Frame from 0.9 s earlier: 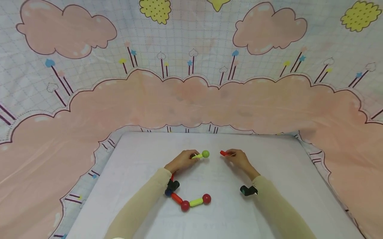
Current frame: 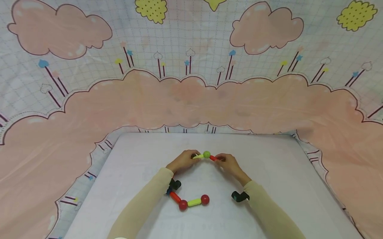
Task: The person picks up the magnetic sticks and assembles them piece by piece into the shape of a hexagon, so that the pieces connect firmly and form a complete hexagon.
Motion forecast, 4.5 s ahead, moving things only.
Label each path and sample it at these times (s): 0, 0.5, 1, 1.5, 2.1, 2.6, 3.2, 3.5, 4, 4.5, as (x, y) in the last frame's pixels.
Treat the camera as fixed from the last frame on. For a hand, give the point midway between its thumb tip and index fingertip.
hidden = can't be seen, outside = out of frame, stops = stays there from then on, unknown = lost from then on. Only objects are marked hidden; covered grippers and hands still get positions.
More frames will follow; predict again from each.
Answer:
red magnetic stick: (215, 159) (215, 161) (215, 160) (217, 158) (223, 157) (222, 164) (220, 166) (218, 168) (213, 171) (210, 175)
chain of magnetic sticks and balls: (174, 177) (171, 179) (171, 178) (172, 177) (177, 168) stops
left hand: (197, 158) (191, 156) (190, 169) (194, 193) (193, 193) (194, 187) (199, 187) (200, 187) (201, 183) (203, 182)
right hand: (211, 160) (212, 162) (209, 161) (210, 159) (217, 158) (217, 162) (216, 165) (213, 168) (209, 172) (206, 175)

